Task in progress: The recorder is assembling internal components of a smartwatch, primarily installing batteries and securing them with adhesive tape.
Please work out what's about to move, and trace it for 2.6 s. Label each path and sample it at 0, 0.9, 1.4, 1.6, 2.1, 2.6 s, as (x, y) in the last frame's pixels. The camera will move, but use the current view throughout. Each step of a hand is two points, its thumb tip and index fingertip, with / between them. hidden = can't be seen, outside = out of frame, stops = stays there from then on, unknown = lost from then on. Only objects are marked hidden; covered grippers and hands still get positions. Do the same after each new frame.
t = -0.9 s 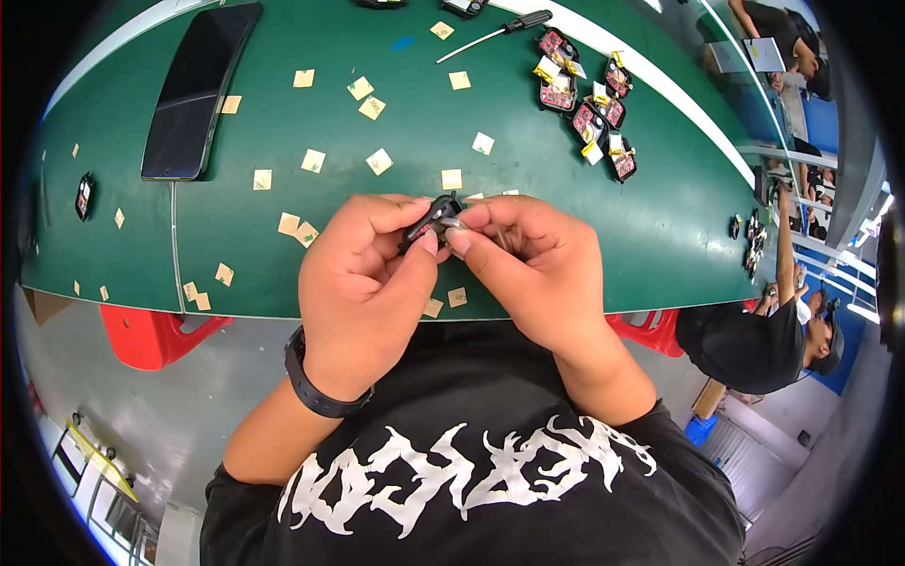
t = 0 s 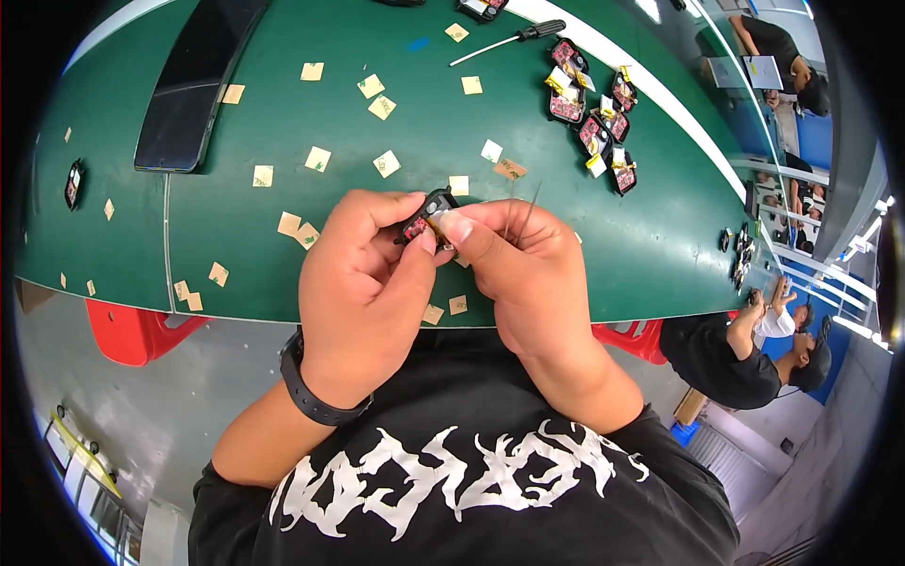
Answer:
black smartwatch case with red circuit board: (427, 221) (437, 247) (415, 296) (400, 320) (345, 322) (313, 317)
metal tweezers: (520, 226) (515, 228) (484, 266) (481, 277) (425, 278) (420, 349)
left hand: (424, 243)/(423, 205) (436, 273)/(436, 231) (389, 307)/(408, 262) (365, 342)/(397, 275) (319, 348)/(339, 277) (286, 339)/(312, 268)
right hand: (457, 224)/(446, 227) (458, 240)/(474, 246) (431, 293)/(452, 286) (427, 319)/(448, 306) (379, 317)/(403, 309) (419, 356)/(434, 329)

